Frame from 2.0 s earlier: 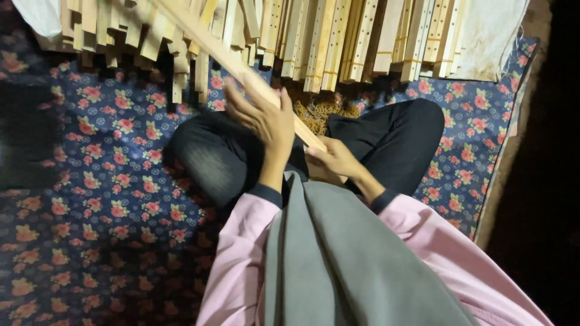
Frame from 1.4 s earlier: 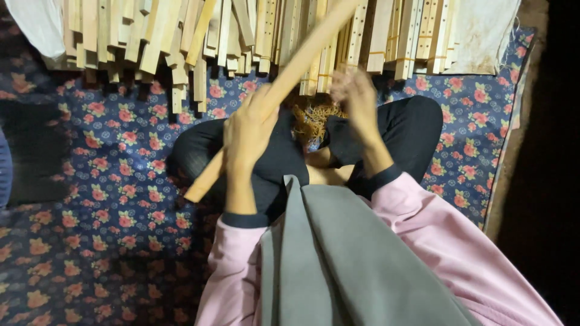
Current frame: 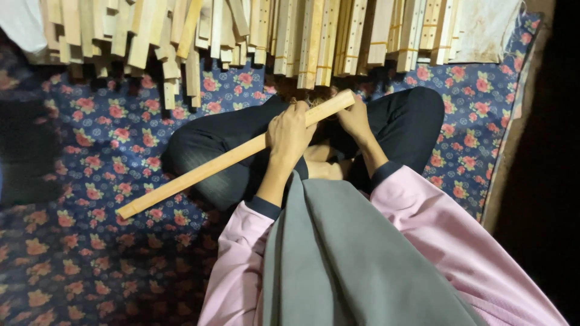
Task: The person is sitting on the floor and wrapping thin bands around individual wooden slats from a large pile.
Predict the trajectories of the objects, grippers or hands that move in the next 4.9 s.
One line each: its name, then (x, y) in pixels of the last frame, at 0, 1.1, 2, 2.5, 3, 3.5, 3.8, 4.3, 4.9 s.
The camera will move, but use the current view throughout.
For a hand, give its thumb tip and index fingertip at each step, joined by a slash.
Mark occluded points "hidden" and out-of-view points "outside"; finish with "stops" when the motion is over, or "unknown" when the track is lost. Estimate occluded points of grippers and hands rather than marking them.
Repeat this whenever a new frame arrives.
pinkish wooden slat bundle: (237, 154) (240, 151) (243, 157) (239, 161) (232, 163) (214, 153) (217, 31) outside outside
thin orange rubber band: hidden (329, 114) (333, 116) (338, 125) (335, 136) hidden hidden hidden hidden
left hand: (313, 123)/(304, 114) (314, 120)/(302, 114) (315, 133)/(305, 126) (318, 138)/(307, 131) (316, 146)/(308, 139) (307, 155)/(305, 148) (323, 101)/(336, 81) (322, 37)/outside (319, 23)/outside
right hand: (330, 102)/(335, 98) (346, 126)/(334, 114) (363, 109)/(355, 100) (343, 130)/(340, 114) (340, 141)/(338, 132) (322, 161)/(329, 151) (321, 143)/(321, 120) (304, 53)/(323, 27) (324, 6)/(334, 1)

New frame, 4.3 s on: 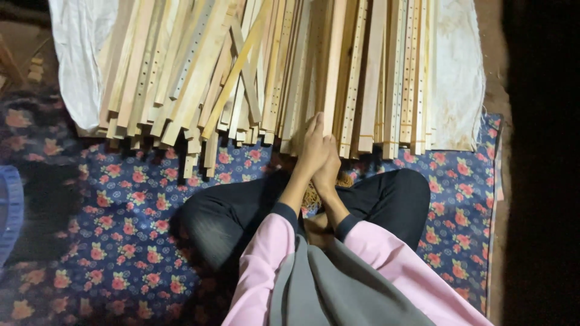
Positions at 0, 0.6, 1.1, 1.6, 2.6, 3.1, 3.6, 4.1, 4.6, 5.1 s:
pinkish wooden slat bundle: (333, 63) (328, 63) (321, 90) stops
yellow wooden slat: (237, 65) (237, 65) (237, 65) (237, 65) (230, 87) (238, 93) (257, 119) (266, 123) (262, 132) (258, 197)
pale wooden slat: hidden hidden hidden hidden (266, 69) (266, 71) (268, 100) (273, 128) (265, 127) (257, 200)
left hand: (327, 138)/(321, 113) (324, 126)/(321, 106) (244, 147)/(236, 140) (227, 159)/(219, 152) (254, 167)/(247, 160) (255, 168)/(252, 163) (257, 170)/(259, 168) (285, 173)/(279, 173) (261, 191)/(251, 181) (175, 253)/(176, 240)
right hand: (311, 151)/(327, 133) (328, 121)/(336, 115) (250, 139)/(249, 138) (220, 123)/(234, 115) (255, 132)/(264, 117) (259, 121)/(264, 114) (272, 181)/(274, 171) (269, 217)/(272, 203) (269, 163)/(268, 157) (312, 154)/(318, 139)

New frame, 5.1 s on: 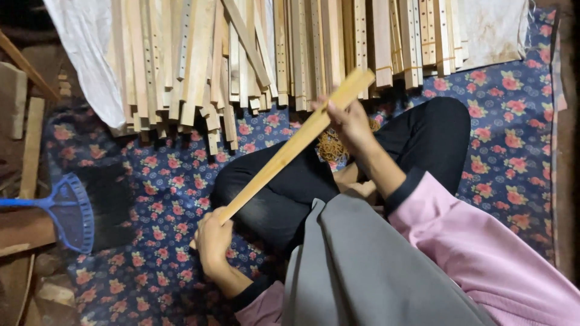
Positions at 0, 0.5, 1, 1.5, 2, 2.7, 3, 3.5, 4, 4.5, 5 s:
yellow wooden slat: (281, 156) (284, 173) (288, 172) (287, 173) (284, 176) (289, 172) (289, 172) (286, 177) stops
pale wooden slat: (285, 160) (286, 178) (287, 177) (286, 177) (283, 180) (287, 176) (287, 177) (285, 181) stops
thin orange rubber band: hidden hidden hidden hidden hidden hidden hidden hidden (360, 131) (358, 131) (345, 155)
left hand: (229, 221)/(228, 210) (325, 168)/(313, 140) (323, 160)/(316, 143) (323, 161)/(316, 147) (342, 137)/(332, 148) stops
right hand: (331, 102)/(336, 85) (330, 140)/(342, 127) (364, 127)/(367, 110) (362, 126)/(364, 115) (361, 129)/(362, 119) (331, 134)/(332, 133) (330, 133)/(336, 132) (342, 130)/(347, 130) (357, 130)/(357, 125) (367, 127)/(369, 106) (342, 175)/(346, 179)

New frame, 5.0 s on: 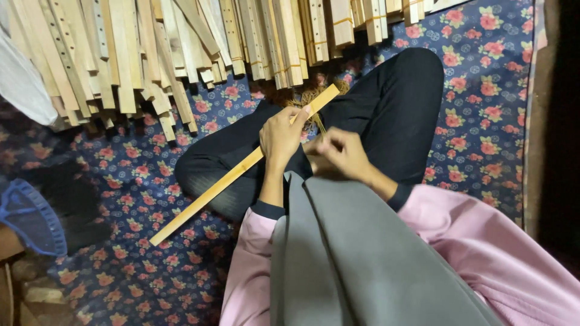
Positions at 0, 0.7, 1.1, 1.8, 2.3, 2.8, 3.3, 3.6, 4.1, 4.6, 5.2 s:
yellow wooden slat: (246, 164) (246, 167) (251, 167) (251, 171) (246, 175) (245, 175) (217, 169) (213, 68) (265, 67) (284, 118) (269, 148)
pale wooden slat: (247, 166) (248, 169) (252, 168) (252, 173) (248, 177) (246, 177) (218, 174) (211, 70) (261, 67) (291, 124) (275, 151)
thin orange rubber band: (320, 125) (335, 104) (327, 114) (335, 113) (337, 122) (339, 123) hidden hidden hidden hidden hidden
left hand: (308, 109)/(303, 118) (312, 119)/(306, 124) (315, 118)/(309, 125) (316, 122)/(312, 131) (320, 129)/(315, 136) (320, 129)/(318, 137) (330, 142)/(317, 154) (306, 96)/(286, 76) (275, 81)/(254, 78) (260, 164)/(258, 144) (309, 136)/(295, 103)
right hand: (318, 148)/(323, 151) (350, 108)/(348, 92) (335, 116)/(333, 105) (338, 112)/(343, 91) (340, 128)/(329, 116) (339, 133)/(336, 120) (329, 158)/(330, 151) (319, 141)/(316, 126) (280, 158)/(272, 143) (360, 49)/(367, 29) (340, 92)/(364, 64)

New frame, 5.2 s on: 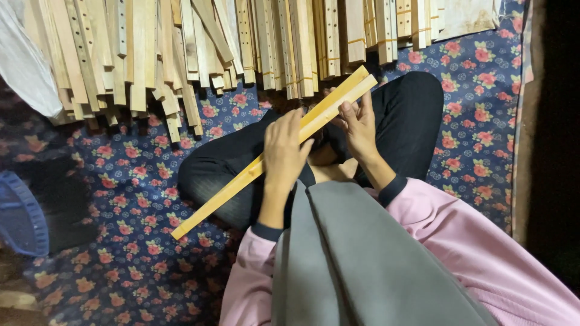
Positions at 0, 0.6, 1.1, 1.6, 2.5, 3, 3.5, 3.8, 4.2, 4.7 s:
yellow wooden slat: (271, 151) (275, 159) (270, 157) (268, 153) (265, 159) (266, 161) (265, 162) (265, 169) (266, 169) (265, 174)
pale wooden slat: (276, 155) (276, 156) (270, 155) (268, 150) (265, 157) (266, 159) (265, 161) (265, 167) (265, 167) (264, 172)
thin orange rubber band: hidden hidden hidden hidden (350, 98) (350, 98) (351, 130) (354, 112) (361, 112) (364, 125)
left hand: (311, 142)/(301, 109) (318, 136)/(314, 116) (335, 111)/(326, 111) (328, 106)/(325, 107) (330, 111)/(323, 112) (332, 116)/(325, 116) (331, 114)/(324, 115) (336, 127)/(331, 126) (340, 129)/(333, 128) (344, 138)/(338, 138)
right hand: (344, 102)/(366, 77) (364, 95)/(375, 72) (352, 92)/(347, 89) (310, 107)/(313, 104) (356, 98)/(349, 88) (346, 106)/(346, 87) (379, 150)/(370, 167) (364, 119)/(363, 102) (365, 108)/(367, 94) (367, 138)/(355, 123)

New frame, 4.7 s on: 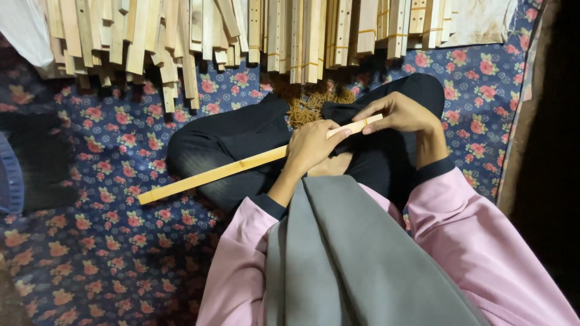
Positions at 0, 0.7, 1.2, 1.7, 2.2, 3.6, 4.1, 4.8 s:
yellow wooden slat: (261, 159) (232, 162) (289, 10) outside outside outside stops
pale wooden slat: (261, 158) (232, 160) (292, 9) outside outside outside stops
grey-brown wooden slat: (228, 17) (228, 17) (228, 17) (228, 17) (228, 17) outside outside outside
left hand: (346, 133)/(338, 133) (342, 147)/(325, 142) (344, 108)/(326, 53) (341, 29)/(328, 3) (331, 27)/(322, 9) (227, 29)/(221, 31) (235, 22)/(224, 23) (221, 44)/(232, 47)
right hand: (367, 137)/(358, 120) (342, 159)/(345, 152) (320, 123)/(327, 113) (325, 38)/(330, 32) (329, 25)/(341, 15) (225, 59)/(228, 45) (240, 31)/(247, 25) (244, 29)/(248, 19)

